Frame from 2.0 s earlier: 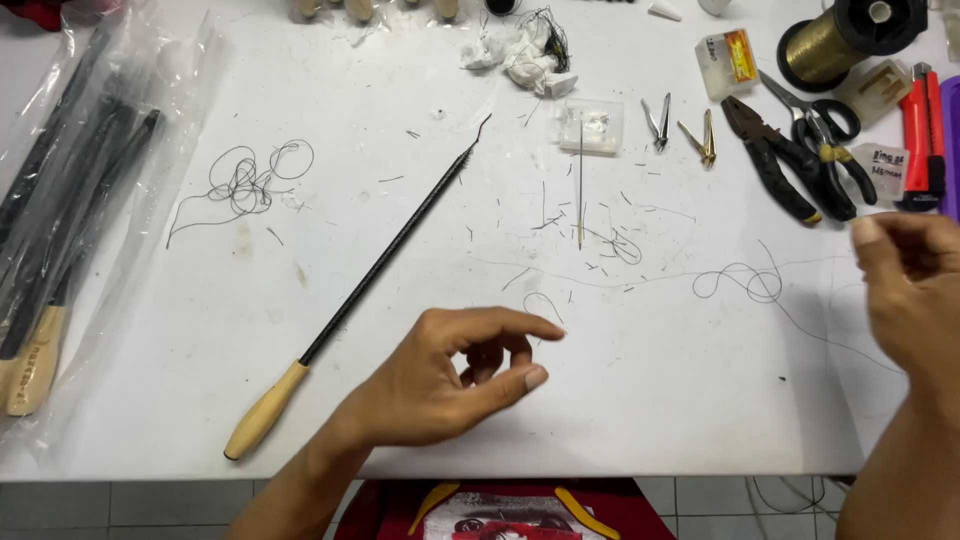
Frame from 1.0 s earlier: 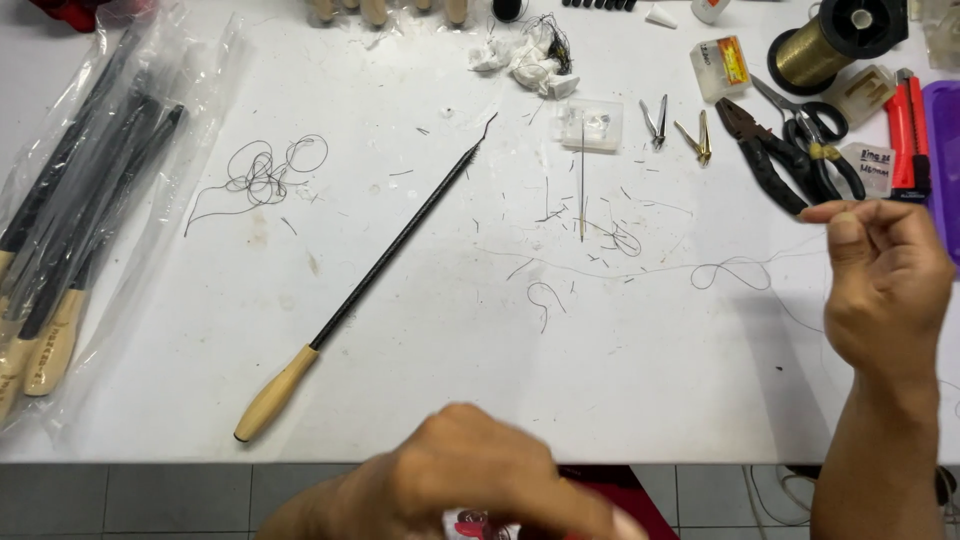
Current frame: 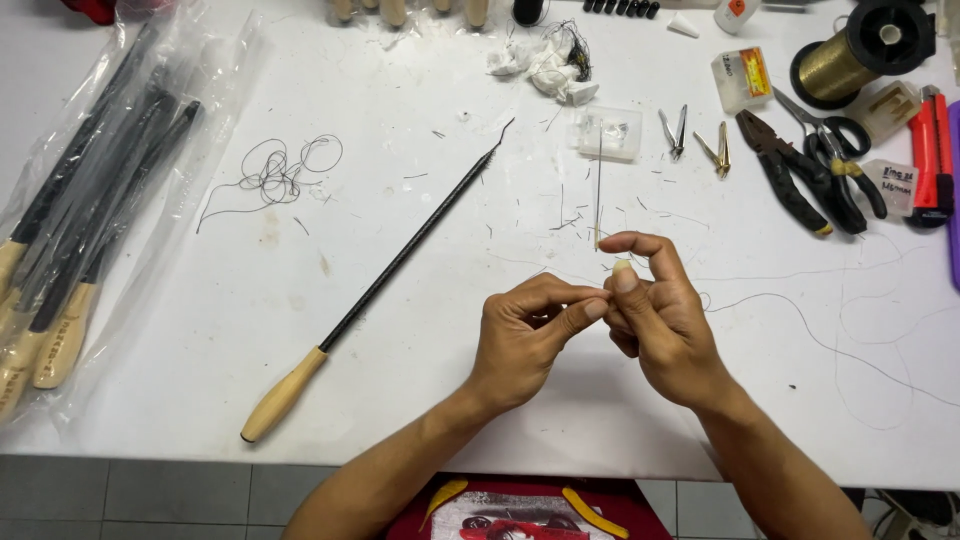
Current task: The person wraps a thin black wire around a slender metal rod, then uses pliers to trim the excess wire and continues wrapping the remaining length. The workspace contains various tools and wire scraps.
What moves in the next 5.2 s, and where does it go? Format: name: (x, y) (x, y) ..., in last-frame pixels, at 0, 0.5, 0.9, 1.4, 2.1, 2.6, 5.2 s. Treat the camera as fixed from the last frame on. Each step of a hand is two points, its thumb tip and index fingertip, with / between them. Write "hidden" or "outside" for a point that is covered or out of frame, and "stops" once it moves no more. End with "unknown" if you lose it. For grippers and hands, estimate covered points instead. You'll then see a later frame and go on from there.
left hand: (604, 306)/(605, 289) (590, 308)/(588, 286) (590, 294)/(588, 283) (568, 276)/(568, 274) (559, 271)/(561, 278) (561, 272)/(561, 282) outside/(616, 537)
right hand: (624, 276)/(600, 248) (620, 288)/(608, 248) (610, 292)/(599, 257) (595, 295)/(590, 296) (600, 280)/(593, 269) (596, 294)/(591, 293) (628, 251)/(627, 254)

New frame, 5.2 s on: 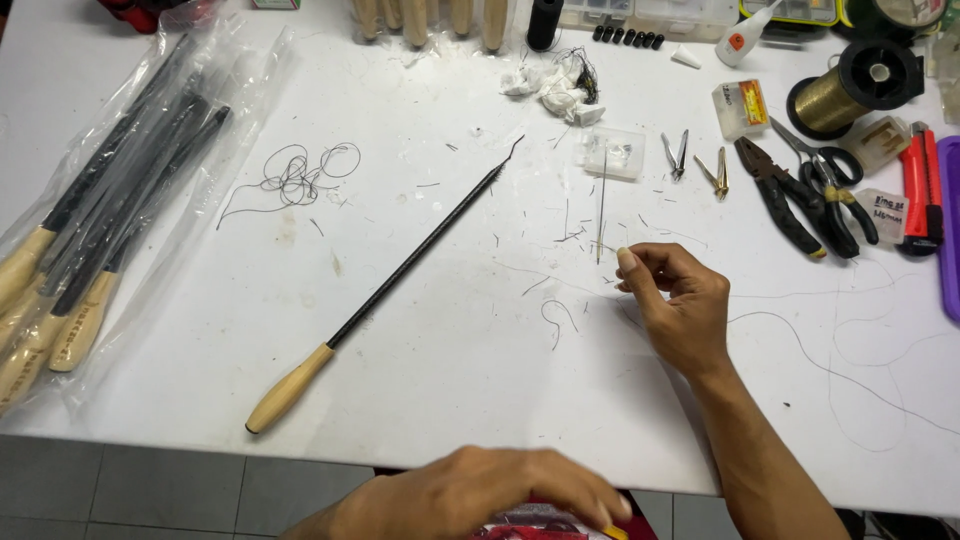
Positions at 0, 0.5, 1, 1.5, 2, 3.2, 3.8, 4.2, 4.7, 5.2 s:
long thin black wire: (780, 318) (780, 318) (780, 318) (780, 318) (780, 318) (768, 315) (766, 310) (765, 313) (805, 359) (761, 321)
left hand: outside/(600, 514) (445, 280)/(442, 243) (403, 294)/(389, 250) (375, 341)/(371, 319) outside (473, 443)/(472, 441) (555, 285)/(549, 293) (572, 285)/(569, 283) (565, 286)/(564, 302) (554, 267)/(558, 281)
right hand: (624, 259)/(623, 263) (662, 233)/(645, 223) (814, 299)/(798, 295) (602, 529)/(588, 520) outside (600, 314)/(596, 307) (632, 295)/(634, 294) (617, 304)/(622, 305) (640, 243)/(652, 252) (616, 256)/(619, 236)

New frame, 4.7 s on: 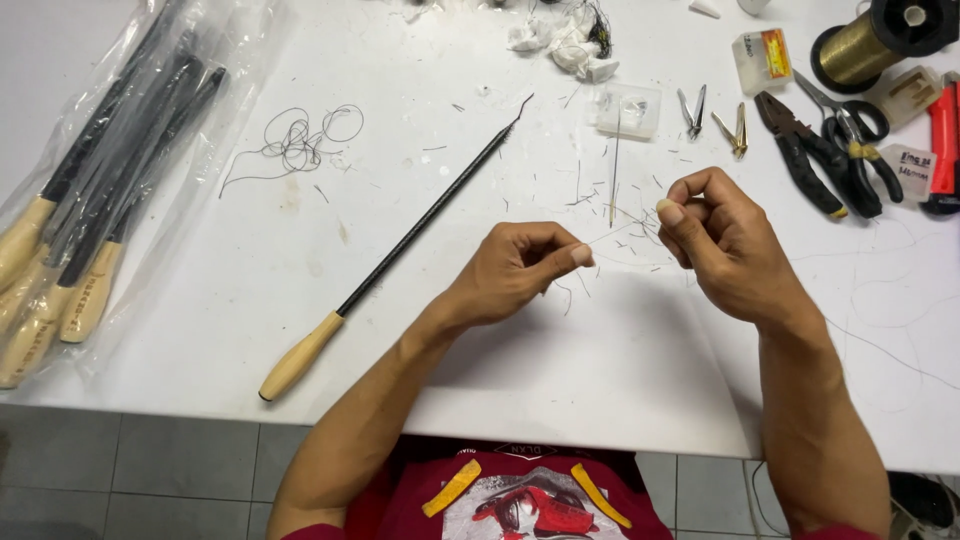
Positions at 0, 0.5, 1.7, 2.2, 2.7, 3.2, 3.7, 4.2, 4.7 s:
black rod with wooden handle: (399, 249) (399, 249) (399, 249) (396, 248) (409, 257) (457, 331) (476, 382) (478, 395) (491, 386)
long thin black wire: (834, 326) (789, 284) (779, 281) (781, 283) (779, 277) stops
left hand: (587, 253)/(584, 270) (573, 234)/(577, 249) (528, 190)/(530, 202) (486, 166)/(476, 145) (506, 176)/(506, 162) (552, 263)/(557, 253) (567, 296)/(569, 287) (573, 297)/(571, 282) (578, 245)/(587, 250)
right hand: (665, 207)/(677, 217) (639, 222)/(642, 201) (634, 227)/(632, 231) (643, 218)/(639, 222) (643, 219)/(637, 221) (630, 224)/(620, 225) (620, 232)/(607, 235) (625, 210)/(617, 213) (649, 154)/(643, 156)

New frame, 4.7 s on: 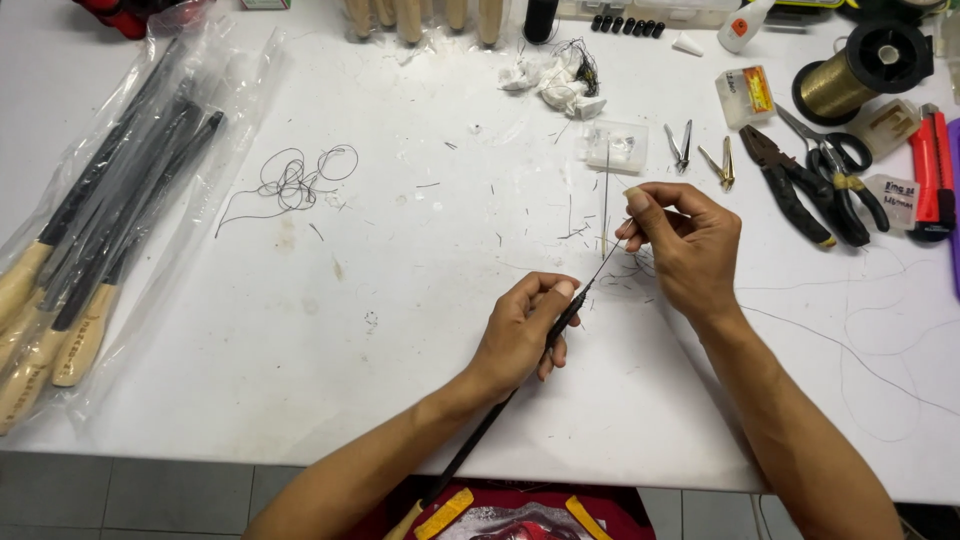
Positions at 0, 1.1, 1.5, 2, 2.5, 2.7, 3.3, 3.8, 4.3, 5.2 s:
long thin black wire: (765, 312) (817, 331) (805, 324) (808, 324) (783, 316) (789, 319) (776, 313) (756, 296) (749, 289) (747, 289)
left hand: (566, 285)/(576, 288) (592, 279)/(605, 285) (582, 259)/(595, 276) (578, 257)/(607, 259) (579, 264)/(603, 277) (576, 267)/(600, 290) (592, 278)/(600, 286) (575, 275)/(582, 267) (580, 293)/(572, 258) (577, 290)/(586, 265)
right hand: (633, 194)/(629, 196) (676, 152)/(672, 160) (663, 196)/(659, 195) (654, 245)/(641, 238) (616, 254)/(608, 253) (635, 233)/(626, 235) (612, 257)/(602, 256) (611, 276)/(607, 275) (602, 281)/(601, 284) (606, 290)/(613, 269)

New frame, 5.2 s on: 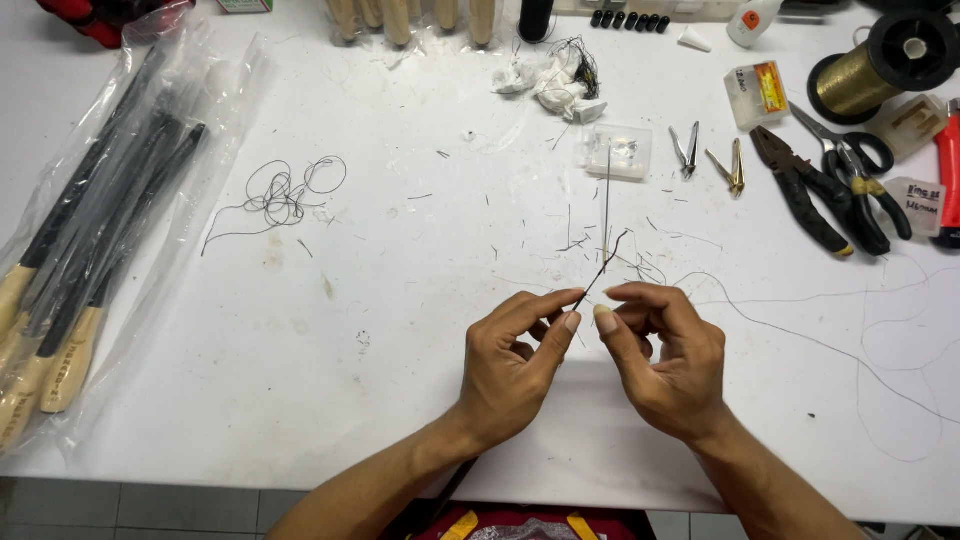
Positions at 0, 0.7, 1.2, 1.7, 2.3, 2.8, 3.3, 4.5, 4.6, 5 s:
black rod with wooden handle: (463, 471) (482, 446) (483, 451) (483, 463) (472, 481) (472, 480) (474, 475) (478, 467) stops
left hand: (573, 320)/(584, 292) (575, 314)/(588, 299) (580, 322)/(596, 305) (592, 323)/(601, 306) (587, 300)/(593, 316) (584, 301)/(591, 317) (581, 301)/(588, 311) (582, 302)/(589, 311) (583, 302)/(590, 312) (582, 307)/(590, 300)
right hand: (605, 318)/(612, 295) (618, 312)/(597, 294) (608, 308)/(597, 297) (604, 305)/(607, 297) (605, 304)/(602, 300) (614, 315)/(609, 320) stops

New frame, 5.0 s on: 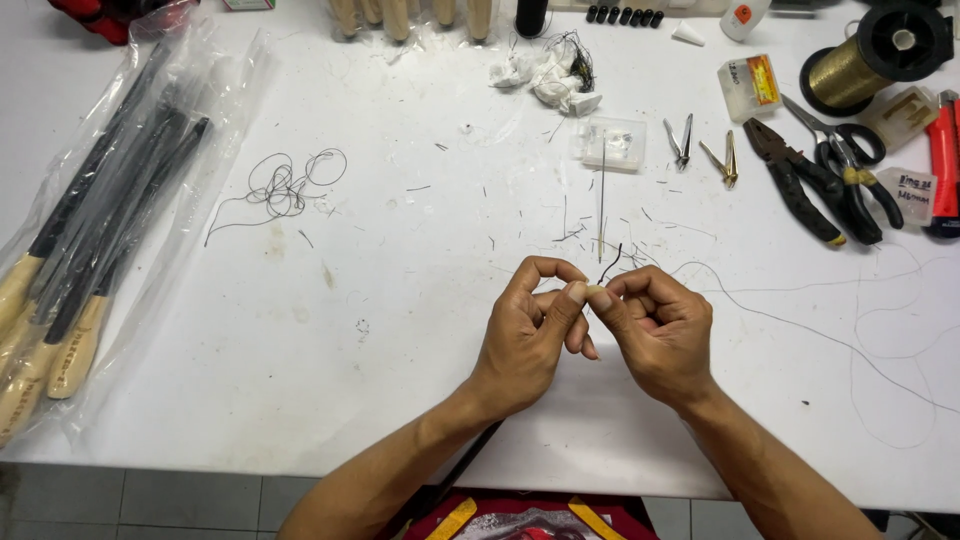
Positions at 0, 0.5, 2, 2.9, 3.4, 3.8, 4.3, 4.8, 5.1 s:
black rod with wooden handle: (477, 447) (465, 463) (471, 436) (473, 430) stops
left hand: (575, 289)/(583, 285) (583, 327)/(572, 297) (573, 299)/(573, 274) (570, 298)/(576, 276) stops
right hand: (596, 293)/(603, 302) (591, 293)/(599, 302) (608, 292)/(604, 305) (610, 295)/(609, 305) (610, 295)/(609, 304) (608, 296)/(609, 304) (610, 295)/(609, 304) (612, 296)/(611, 305) (619, 297)/(618, 307)

